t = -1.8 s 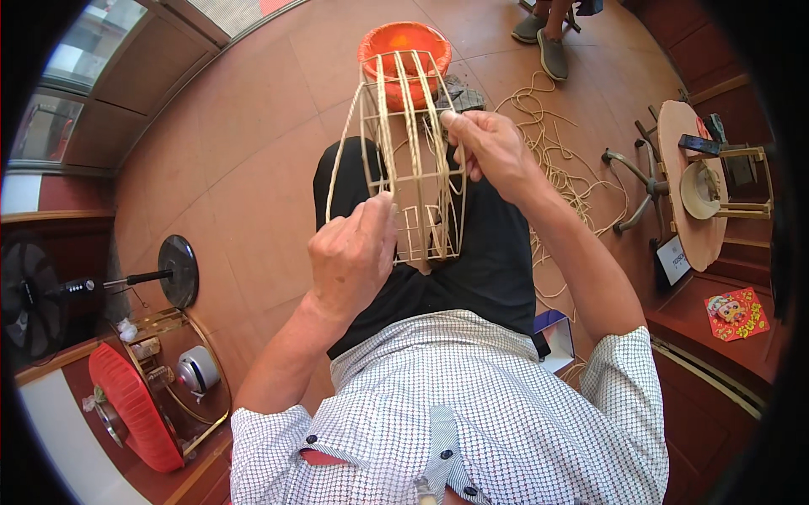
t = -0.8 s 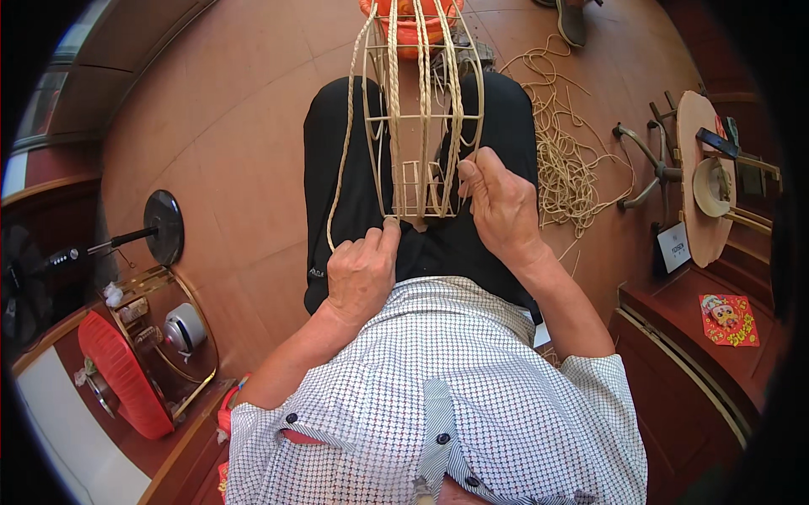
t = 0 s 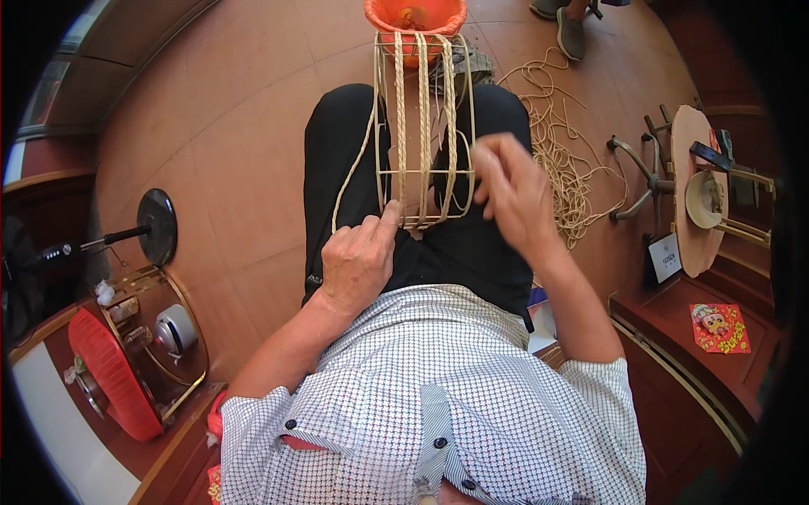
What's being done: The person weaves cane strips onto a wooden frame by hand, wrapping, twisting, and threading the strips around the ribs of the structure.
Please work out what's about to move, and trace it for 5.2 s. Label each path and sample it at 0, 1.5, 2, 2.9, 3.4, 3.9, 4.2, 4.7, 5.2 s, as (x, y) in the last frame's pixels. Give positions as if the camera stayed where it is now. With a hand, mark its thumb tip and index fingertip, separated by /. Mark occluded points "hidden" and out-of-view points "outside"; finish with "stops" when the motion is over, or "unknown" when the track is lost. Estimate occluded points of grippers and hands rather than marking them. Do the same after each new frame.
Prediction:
twisted cane weaving strip: (350, 177) (351, 165) (355, 179) (353, 198) (325, 211) (339, 231) (350, 247) (332, 260) (323, 244)
left hand: (381, 230)/(395, 201) (373, 203)/(388, 169) (396, 226)/(407, 198) (400, 231)/(407, 207) (359, 228)/(355, 227) (311, 245)/(305, 202) (402, 232)/(396, 221) (399, 250)/(401, 242) (397, 224)/(397, 219)
right hand: (476, 148)/(472, 156) (463, 147)/(469, 142) (436, 187)/(458, 174) (413, 188)/(422, 168) (418, 183)/(427, 169) (416, 180)/(425, 169) (416, 180)/(424, 173) (463, 143)/(433, 183) (468, 115)/(437, 156)

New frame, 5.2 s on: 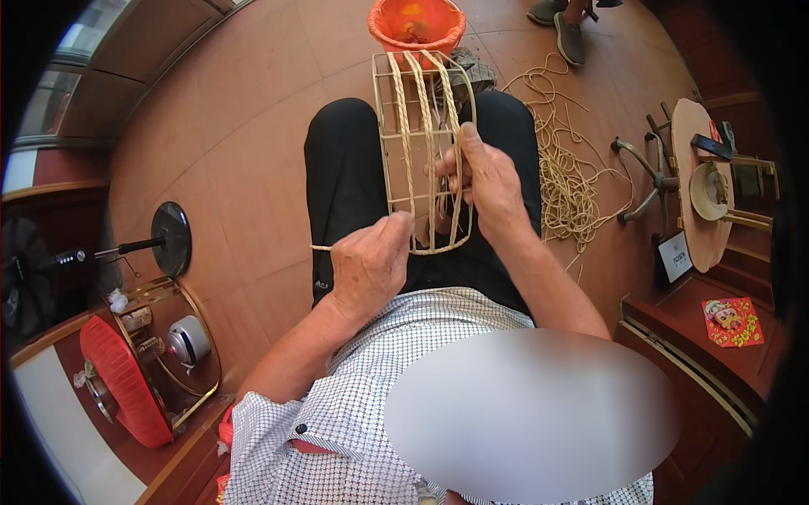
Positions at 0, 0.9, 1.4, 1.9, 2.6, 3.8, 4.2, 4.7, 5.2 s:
twisted cane weaving strip: (335, 247) hidden hidden hidden hidden (349, 233) (352, 196) (308, 274) (310, 200)
left hand: (406, 227)/(406, 222) (374, 248)/(395, 228) (373, 244)/(388, 234) (378, 246)/(380, 240) (387, 233)/(384, 226) (406, 258)/(402, 261) (402, 283)/(396, 290) (216, 307)/(228, 328) (253, 227)/(255, 218)
right hand: (470, 120)/(443, 161) (452, 268)/(440, 260) (420, 242)/(397, 216) (421, 222)/(405, 219) (418, 224)/(404, 231) (408, 281)/(400, 296) (432, 272)/(435, 252) (407, 248)/(412, 239) (412, 242)/(417, 234)

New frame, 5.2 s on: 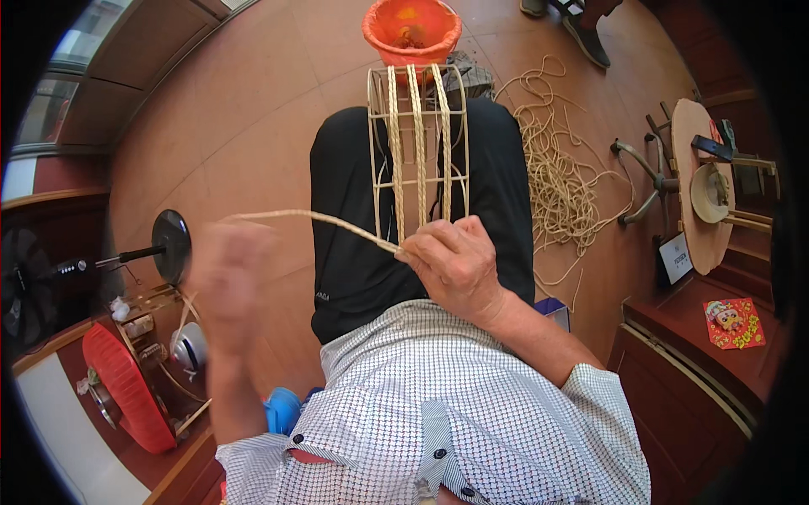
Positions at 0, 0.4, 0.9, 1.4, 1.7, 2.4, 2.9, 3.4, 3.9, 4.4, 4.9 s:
wire-like basket frame with woven cane ribs: (418, 154) (412, 150) (402, 165) (399, 163) (401, 167) (410, 174) (408, 168) (388, 166) (384, 163) stops
twisted cane weaving strip: (303, 213) (349, 231) (349, 233) (340, 241) (335, 244) (333, 258) (332, 249) (349, 232) (352, 227) (340, 237) (338, 239)
cigarette with yellow filter: hidden (432, 456) (432, 456) (432, 456) (462, 298) (443, 29) (448, 33) (418, 25) (354, 23) (335, 33) (321, 38)
left hand: (247, 242)/(249, 232) (396, 259)/(390, 254) (401, 271)/(394, 270) (403, 263)/(387, 275) (409, 265)/(391, 271) (405, 283)/(386, 291) (409, 283)/(396, 284) (396, 258)/(383, 262) (394, 251)/(383, 256) (389, 254)/(379, 256) (387, 253)/(378, 257)
right hand: (407, 254)/(412, 246) (407, 251)/(413, 244) (440, 226)/(475, 191) (411, 48)/(472, 43) (397, 32)/(441, 2) (444, 14)/(447, 21) (451, 21)/(446, 24) (444, 10)/(436, 11) (371, 10)/(374, 4) (373, 18)/(375, 4) (367, 19)/(369, 7)

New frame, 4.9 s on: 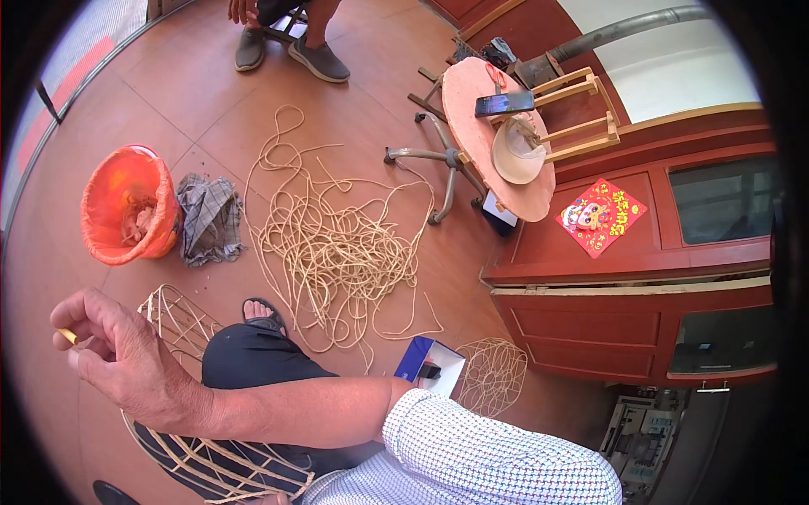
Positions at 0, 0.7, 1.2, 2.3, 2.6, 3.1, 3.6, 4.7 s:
wire-like basket frame with woven cane ribs: (205, 410) (205, 409) (206, 411) (224, 406) (225, 413) (225, 414) (226, 409) (225, 421)
twisted cane weaving strip: (238, 496) (234, 497) (234, 497) (233, 474) (224, 468) (224, 470) (225, 467) (235, 478)
cigarette with yellow filter: (66, 335) (64, 335) (65, 336) (127, 347) (152, 349) (332, 452) outside hidden
left hand: (274, 476)/(271, 482) (273, 479)/(272, 486) (274, 445)/(275, 457) (283, 471)/(283, 479) (283, 470)/(278, 472) (283, 468)/(279, 473) (281, 463)/(276, 465) (304, 480)/(293, 472)
right hand: (78, 354)/(67, 324) (79, 361)/(65, 323) (78, 360)/(65, 321) (85, 288)/(77, 241) (168, 388)/(138, 341) outside outside (296, 459)/(236, 441)

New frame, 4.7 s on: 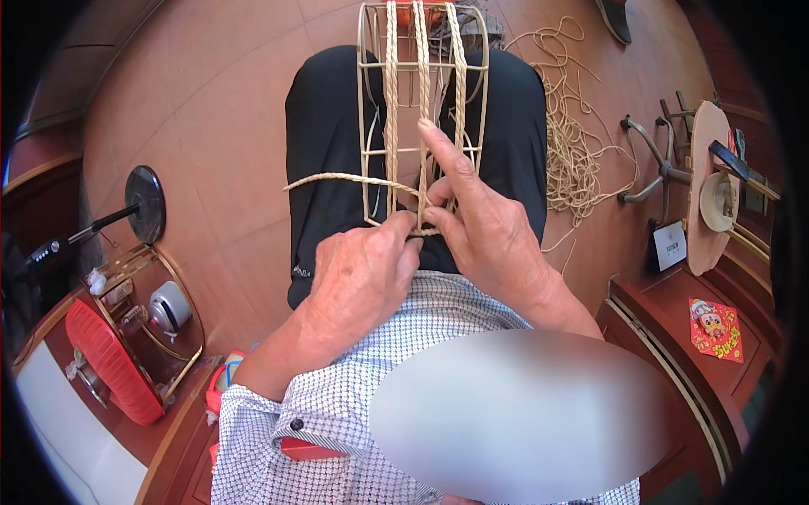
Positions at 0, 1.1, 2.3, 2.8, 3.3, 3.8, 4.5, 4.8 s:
wire-like basket frame with woven cane ribs: (422, 116) (414, 112) (411, 108) (408, 111) (412, 101) stops
twisted cane weaving strip: (354, 178) (382, 200) (551, 158) (508, 97) (469, 121) (447, 133) (458, 131) (457, 167)
left hand: (409, 246)/(406, 231) (398, 237)/(405, 221) (425, 234)/(446, 217) (422, 226)/(446, 208) (424, 231)/(439, 217) (418, 225)/(430, 218) (427, 224)/(440, 211) (428, 225)/(439, 212)
right hand: (437, 213)/(433, 125) (483, 224)/(491, 210) (619, 172)/(624, 173) (594, 54)/(604, 22) (468, 235)/(468, 208) (444, 246)/(429, 212) (445, 214)/(440, 217) (486, 224)/(470, 235)

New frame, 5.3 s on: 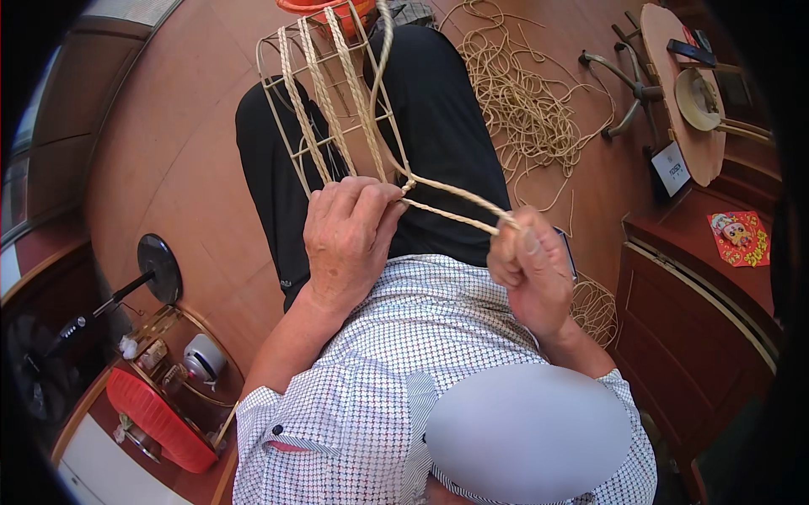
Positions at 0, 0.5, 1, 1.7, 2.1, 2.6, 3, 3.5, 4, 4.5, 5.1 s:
twisted cane weaving strip: (455, 192) (566, 159) (543, 163) (446, 166) (434, 134) (430, 126) (419, 104) (415, 89) (190, 142) (299, 109) (292, 105)
left hand: (393, 204)/(394, 192) (398, 194)/(397, 188) (398, 199)/(401, 193) (385, 174)/(383, 166) (346, 190)/(347, 182) (409, 221)/(402, 191) (436, 223)/(428, 240) (399, 197)/(413, 228) (93, 152)/(119, 178) (297, 162)/(301, 158) (377, 152)/(364, 148)
right hand: (526, 226)/(505, 247) (665, 181)/(633, 202) (601, 158)/(604, 191) (419, 213)/(409, 199) (412, 201)/(404, 189) (417, 201)/(406, 188) (416, 196)/(407, 186) (413, 200)/(409, 185) (405, 191)/(412, 182) (406, 190)/(410, 181) (404, 196)/(403, 182)

